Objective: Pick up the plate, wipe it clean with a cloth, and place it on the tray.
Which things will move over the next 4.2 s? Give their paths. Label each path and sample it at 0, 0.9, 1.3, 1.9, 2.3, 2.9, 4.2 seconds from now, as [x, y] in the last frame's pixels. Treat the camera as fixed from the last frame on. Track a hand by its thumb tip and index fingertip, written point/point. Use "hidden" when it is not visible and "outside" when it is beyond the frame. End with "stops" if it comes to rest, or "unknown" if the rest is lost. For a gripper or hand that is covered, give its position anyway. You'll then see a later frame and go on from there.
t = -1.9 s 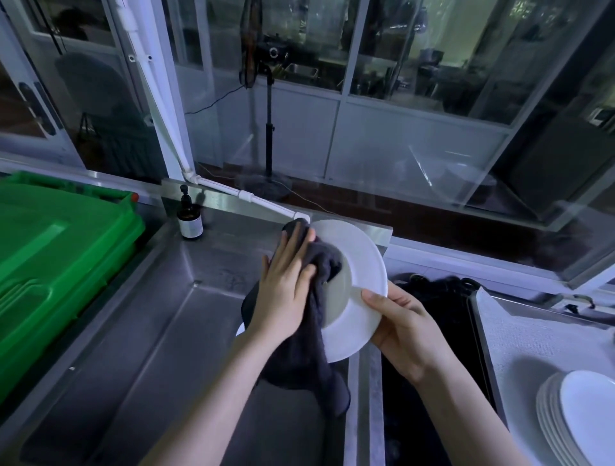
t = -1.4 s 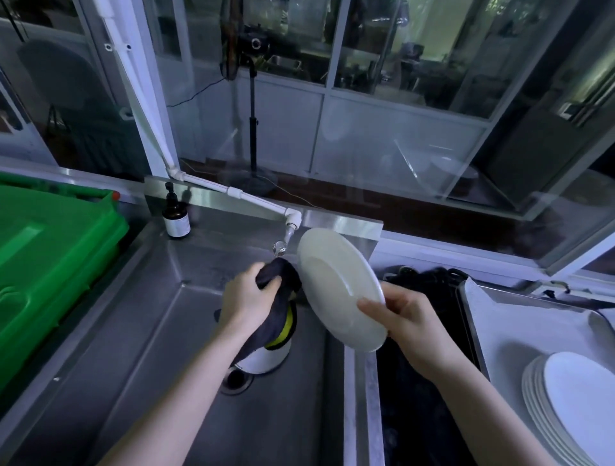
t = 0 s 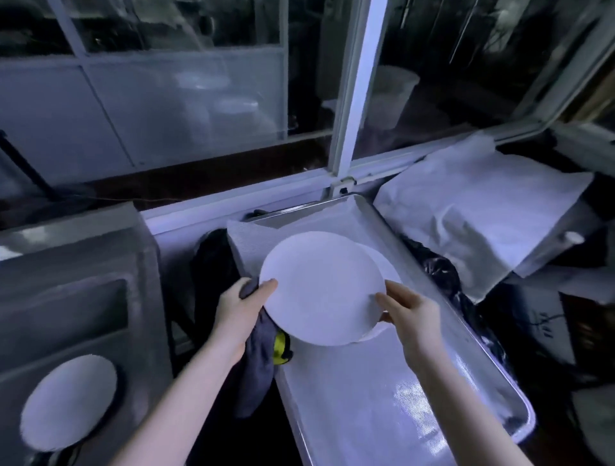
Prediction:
white round plate: [323, 288] [347, 289] [352, 287] [358, 268] stops
white round plate: [69, 402] [69, 402] [69, 402] [69, 402] [69, 402] [69, 402] [41, 395]
dark gray and yellow cloth: [258, 356] [286, 345] [275, 345] [80, 395] outside outside outside
left hand: [274, 284]/[268, 291] [312, 294]/[299, 278] [294, 300]/[282, 292] [59, 345]/[19, 328] outside outside outside
right hand: [379, 302]/[371, 284] [400, 298]/[407, 304] [401, 291]/[404, 281] [100, 413]/[98, 346] outside [75, 388]/[91, 378] [86, 392]/[93, 381]

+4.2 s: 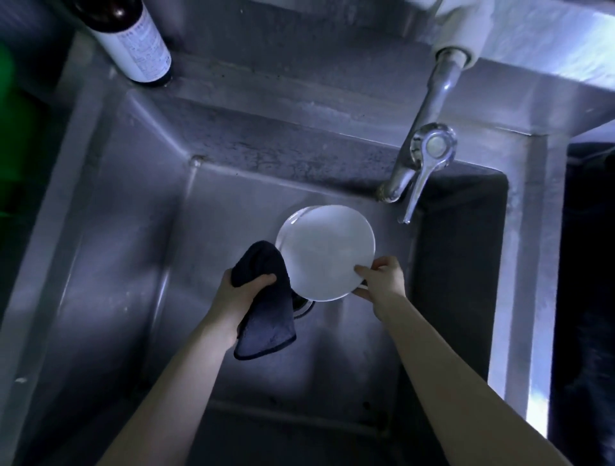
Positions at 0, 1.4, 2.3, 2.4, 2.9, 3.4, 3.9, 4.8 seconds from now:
white round plate: [327, 253] outside outside outside outside outside outside outside
dark gray and yellow cloth: [264, 303] outside outside outside outside outside outside outside
left hand: [275, 273]/[257, 265] outside outside outside outside outside outside/[428, 314] unknown
right hand: [356, 270]/[372, 267] outside outside outside outside outside unknown

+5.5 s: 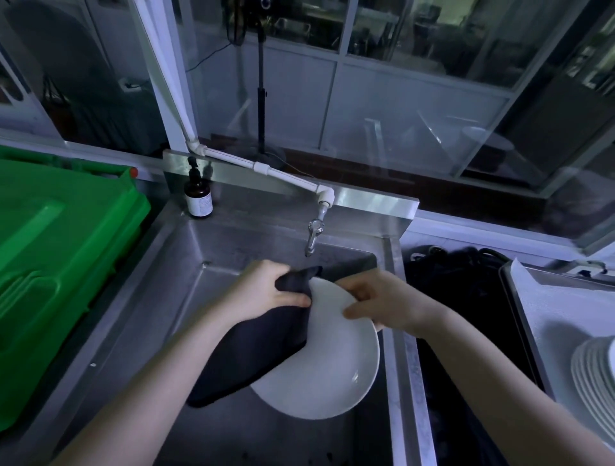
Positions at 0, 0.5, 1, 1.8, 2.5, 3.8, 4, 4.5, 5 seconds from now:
white round plate: [317, 351] [312, 277] [331, 305] [313, 268] [332, 304] [324, 296] [332, 337] [303, 270] [314, 285]
dark gray and yellow cloth: [261, 336] [284, 308] [281, 344] [291, 310] [282, 320] [277, 323] [262, 336] [275, 308] [276, 338]
left hand: [310, 302]/[288, 291] [263, 261]/[262, 271] [286, 271]/[282, 275] [262, 259]/[265, 274] [290, 262]/[279, 273] [278, 262]/[273, 271] [306, 286]/[281, 290] [255, 257]/[255, 266] [262, 266]/[260, 280]
right hand: [351, 314]/[323, 301] [345, 290]/[351, 276] [367, 250]/[372, 276] [359, 259]/[359, 269] [355, 248]/[363, 275] [354, 244]/[353, 268] [321, 266]/[360, 282] [352, 243]/[353, 259] [355, 251]/[346, 273]

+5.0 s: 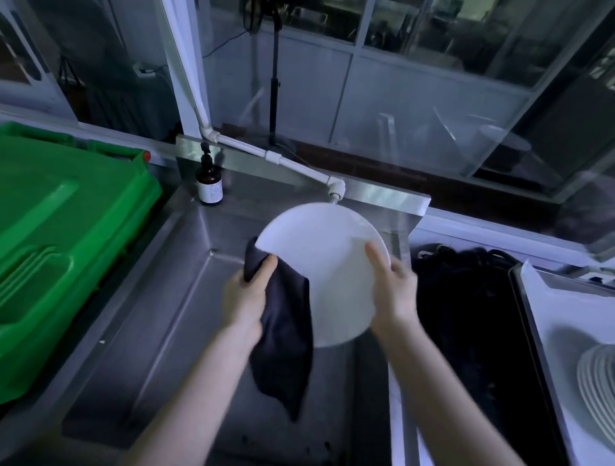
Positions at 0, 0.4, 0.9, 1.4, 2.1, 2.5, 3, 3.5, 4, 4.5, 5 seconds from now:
white round plate: [323, 275] [331, 303] [317, 277] [335, 306] [308, 265] [311, 270] [327, 281] [333, 298] [348, 268] [373, 261] [381, 273]
dark gray and yellow cloth: [283, 325] [268, 313] [298, 327] [264, 324] [266, 312] [284, 294] [286, 253] [299, 289] [310, 297] [308, 280] [313, 280]
left hand: [272, 253]/[269, 267] [290, 257]/[282, 265] [271, 268]/[270, 279] [291, 258]/[287, 260] [252, 244]/[255, 250] [268, 243]/[280, 253] [306, 240]/[293, 208] [329, 251]/[326, 216] [344, 295]/[342, 253] [359, 271]/[360, 228] [366, 286]/[372, 246]
right hand: [366, 242]/[355, 264] [343, 253]/[350, 265] [368, 256]/[365, 290] [340, 243]/[351, 270] [331, 317]/[308, 302] [324, 301]/[316, 301] [340, 287]/[329, 276] [346, 293]/[334, 280] [375, 274]/[361, 264] [369, 282]/[354, 269] [366, 282]/[352, 270]

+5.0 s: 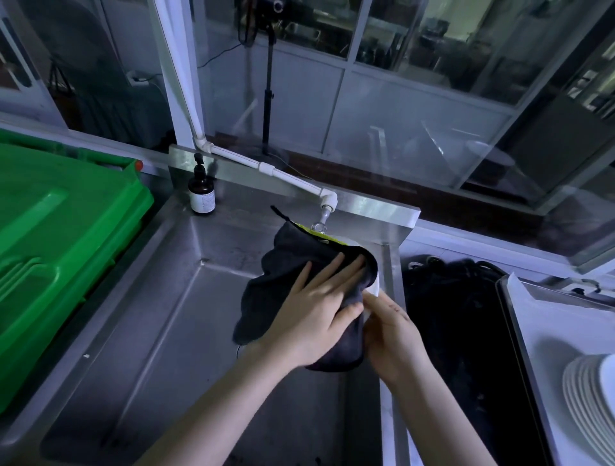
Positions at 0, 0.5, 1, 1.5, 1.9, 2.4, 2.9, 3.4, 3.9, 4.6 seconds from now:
white round plate: [373, 286] [354, 275] [344, 290] [344, 268] [356, 321] [373, 308] [413, 319] [556, 358] outside outside
dark gray and yellow cloth: [306, 293] [307, 295] [287, 342] [305, 290] [311, 318] [289, 341] [347, 358] [469, 400] [611, 461] [569, 454]
left hand: [359, 300]/[364, 260] [354, 312]/[355, 267] [300, 290]/[291, 259] [352, 320]/[359, 278] [353, 291]/[365, 251] [297, 273]/[293, 274] [382, 262]/[371, 280] [484, 324]/[502, 327] outside [603, 393]/[607, 382]
right hand: [358, 295]/[345, 284] [366, 292]/[351, 279] [381, 294]/[367, 281] [367, 292]/[350, 278] [353, 313]/[343, 309] [416, 322]/[398, 308] [436, 366]/[419, 345] [605, 437]/outside outside outside

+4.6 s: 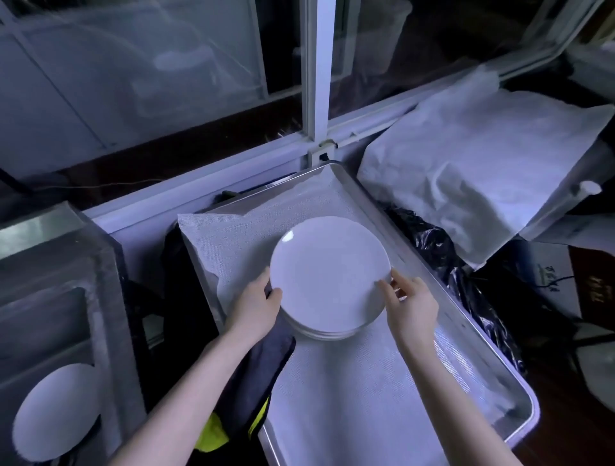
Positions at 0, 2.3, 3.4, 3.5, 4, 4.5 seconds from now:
white round plate: [57, 412] [57, 412] [0, 434] outside outside outside
dark gray and yellow cloth: [250, 384] outside outside outside outside outside
left hand: [275, 290]/[285, 270] outside outside outside outside outside
right hand: [381, 285]/[382, 293] [55, 413]/[76, 402] [30, 431]/[30, 420] [12, 446]/[8, 428] outside outside

